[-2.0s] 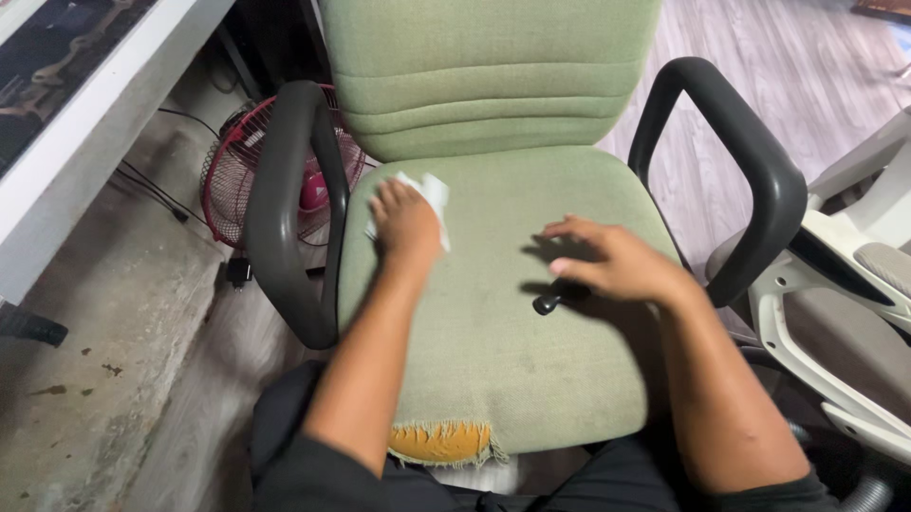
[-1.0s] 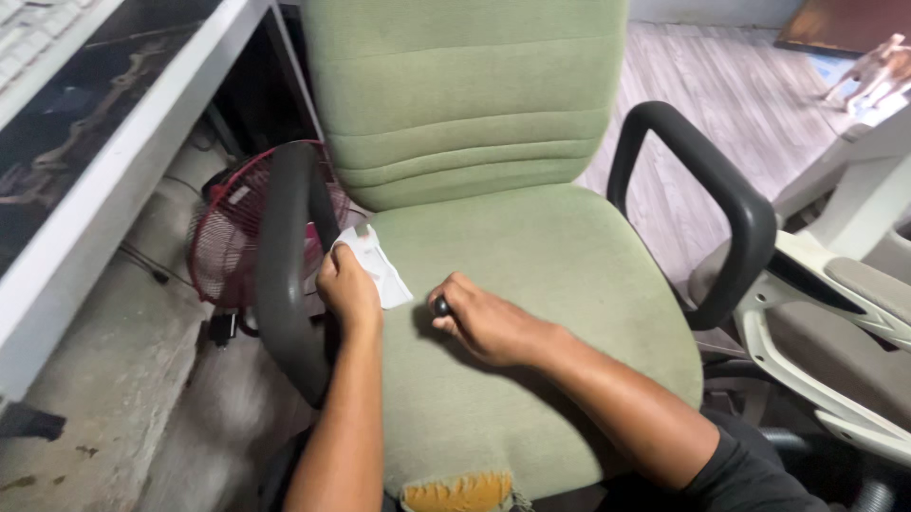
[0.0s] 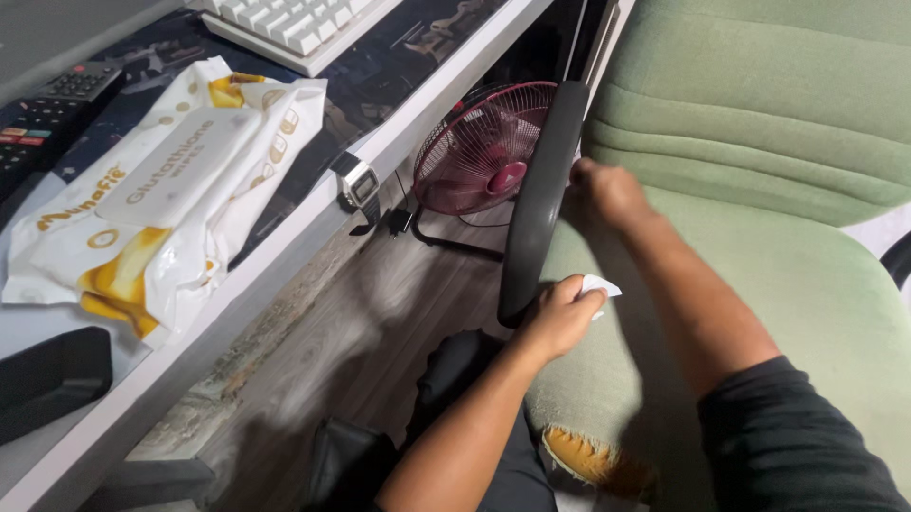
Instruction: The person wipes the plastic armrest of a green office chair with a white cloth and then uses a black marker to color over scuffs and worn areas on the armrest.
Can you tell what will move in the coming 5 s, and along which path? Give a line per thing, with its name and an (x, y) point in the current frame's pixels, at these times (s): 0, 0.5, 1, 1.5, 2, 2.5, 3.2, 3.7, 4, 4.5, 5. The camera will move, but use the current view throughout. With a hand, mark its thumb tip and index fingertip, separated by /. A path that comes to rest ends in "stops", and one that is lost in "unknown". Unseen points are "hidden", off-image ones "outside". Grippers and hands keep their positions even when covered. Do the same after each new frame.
green office chair: (726, 263) (726, 263) (726, 263) (671, 325) (690, 436) outside (694, 501) outside outside outside outside
white cloth wipe: (598, 290) (592, 297) (591, 315) (576, 346) (557, 388) (627, 482) hidden hidden hidden outside outside
small black marker-like tool with pale tip: (579, 175) (639, 175) (719, 308) (647, 441) (800, 485) outside outside outside outside outside outside
left hand: (603, 291)/(602, 291) (595, 295)/(594, 296) (581, 309)/(602, 293) (510, 237)/(517, 238) (559, 396)/(562, 394) outside/(636, 495) outside outside outside outside outside
right hand: (562, 204)/(576, 180) (644, 186)/(640, 174) (721, 311)/(728, 313) (653, 481)/(662, 478) (790, 484)/(810, 474) outside outside/(856, 509) outside outside outside outside

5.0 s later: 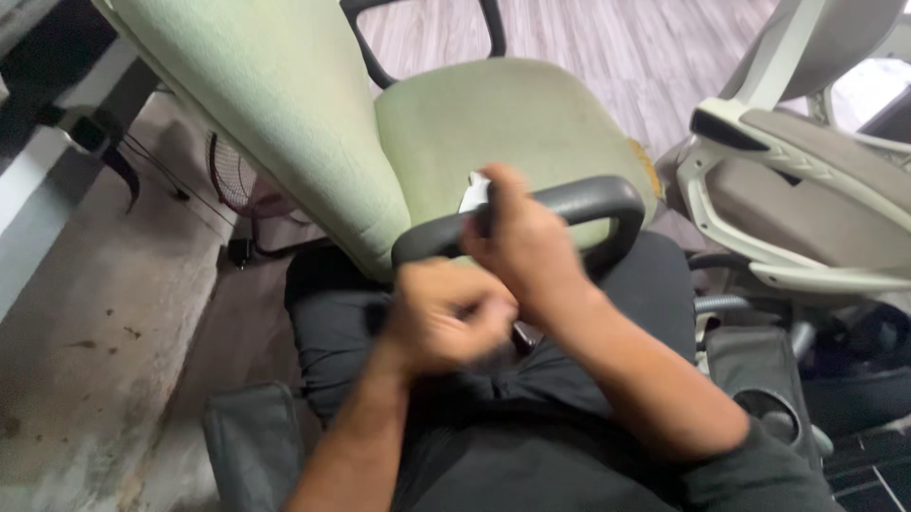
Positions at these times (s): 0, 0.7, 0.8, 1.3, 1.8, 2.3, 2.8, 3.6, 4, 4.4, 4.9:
green office chair: (419, 142) (404, 150) (401, 152) (409, 147) (415, 150) (409, 154) (413, 155) (405, 152) (409, 154) (413, 153) (405, 158)
small black marker-like tool with pale tip: (485, 213) (521, 206) (603, 185) (593, 217) (577, 196) (574, 183) (511, 195) (626, 181) (591, 240) (590, 222) (576, 171)
left hand: (502, 304)/(500, 303) (427, 212)/(440, 201) (430, 216)/(442, 209) (430, 219)/(448, 216) (431, 222)/(447, 219) (427, 224)/(440, 212) (426, 224)/(436, 207) (434, 223)/(445, 220) (504, 209)/(502, 212) (474, 187)/(484, 192) (441, 172)/(468, 172)
right hand: (474, 221)/(495, 166) (523, 196)/(523, 161) (583, 179)/(603, 158) (575, 222)/(603, 229) (577, 196)/(592, 167) (566, 179)/(564, 144) (521, 200)/(505, 148) (611, 177)/(636, 143) (569, 239)/(599, 250) (587, 221)/(605, 216) (559, 173)/(575, 128)

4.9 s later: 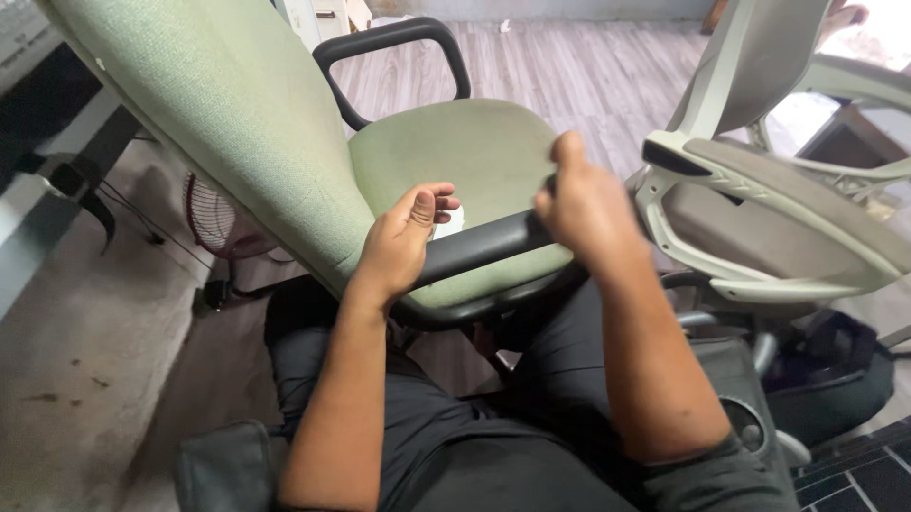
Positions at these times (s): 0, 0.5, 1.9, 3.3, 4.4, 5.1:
green office chair: (394, 179) (396, 180) (411, 169) (401, 173) (411, 167) (406, 175)
small black marker-like tool with pale tip: (552, 188) (509, 212) (565, 245) (537, 179) (536, 232) (587, 236)
left hand: (427, 190)/(453, 191) (408, 189)/(417, 169) (460, 203)/(471, 224) (383, 187)/(414, 176) (496, 237)/(502, 212) (503, 218)/(501, 220)
right hand: (537, 190)/(549, 149) (508, 218)/(519, 214) (561, 240)/(581, 249) (545, 192)/(535, 158) (544, 234)/(566, 223) (574, 239)/(593, 244)

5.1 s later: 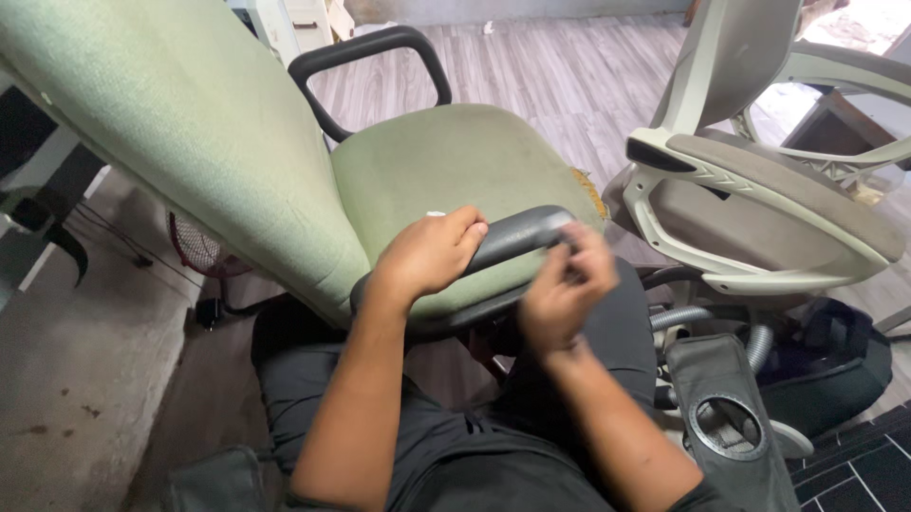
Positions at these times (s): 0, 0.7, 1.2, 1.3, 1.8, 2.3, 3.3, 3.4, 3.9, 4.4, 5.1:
small black marker-like tool with pale tip: (565, 242) (569, 186) (462, 199) (455, 189) (383, 239) (382, 212) (381, 225) (431, 215) (447, 298) (427, 284) (421, 207)
left hand: (481, 226)/(479, 228) (478, 226)/(478, 228) (431, 211)/(442, 182) (437, 206)/(440, 179) (406, 240)/(380, 240) (401, 226)/(390, 224) (394, 234)/(371, 238) (446, 226)/(422, 228) (460, 322)/(469, 303) (437, 303)/(443, 293) (441, 227)/(418, 231)
right hand: (553, 245)/(571, 250) (556, 188)/(558, 155) (475, 213)/(470, 168) (456, 216)/(451, 161) (516, 193)/(520, 164) (514, 197)/(516, 193) stops

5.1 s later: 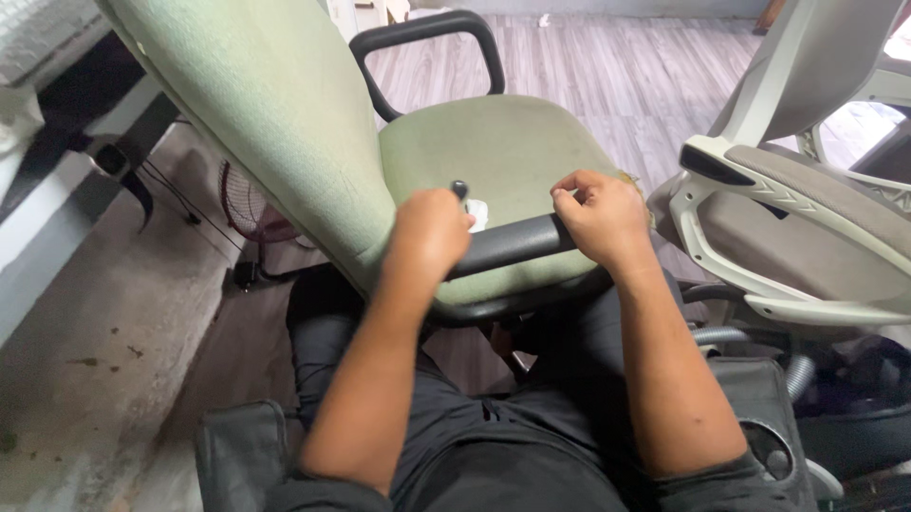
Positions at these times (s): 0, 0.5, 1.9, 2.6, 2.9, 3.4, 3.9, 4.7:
small black marker-like tool with pale tip: (460, 195) (511, 182) (501, 269) (581, 161) (499, 180) (421, 215) (486, 241) (585, 248)
left hand: (477, 216)/(454, 219) (516, 206)/(503, 195) (483, 227)/(473, 240) (490, 238)/(483, 236) (500, 253)/(480, 241) (398, 191)/(409, 175) (459, 211)/(479, 228) (468, 218)/(486, 228)
right hand: (561, 194)/(560, 193) (554, 186)/(553, 178) (514, 263)/(516, 259) (559, 172)/(586, 160) (501, 202)/(515, 193) (417, 230)/(425, 208) (500, 258)/(480, 236) (573, 242)/(586, 240)

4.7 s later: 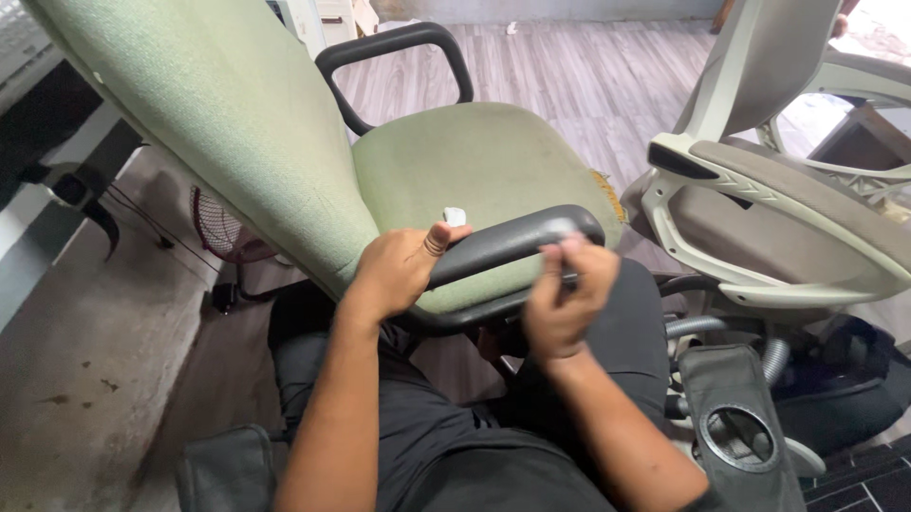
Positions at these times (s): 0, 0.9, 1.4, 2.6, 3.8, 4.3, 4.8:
green office chair: (396, 181) (398, 184) (399, 182) (405, 180) (394, 184) (395, 184) (379, 191)
small black marker-like tool with pale tip: (565, 250) (524, 223) (461, 215) (397, 212) (363, 286) (370, 291) (427, 308)
left hand: (447, 227)/(467, 236) (401, 221)/(451, 239) (397, 221)/(432, 196) (418, 223)/(402, 203) (379, 280)/(353, 281) (385, 286)/(370, 286) (431, 299)/(432, 281)
right hand: (553, 245)/(565, 243) (512, 224)/(528, 218) (462, 246)/(466, 214) (583, 190)/(569, 196) (582, 194)/(568, 203) (583, 193)/(568, 202) (428, 319)/(422, 265)

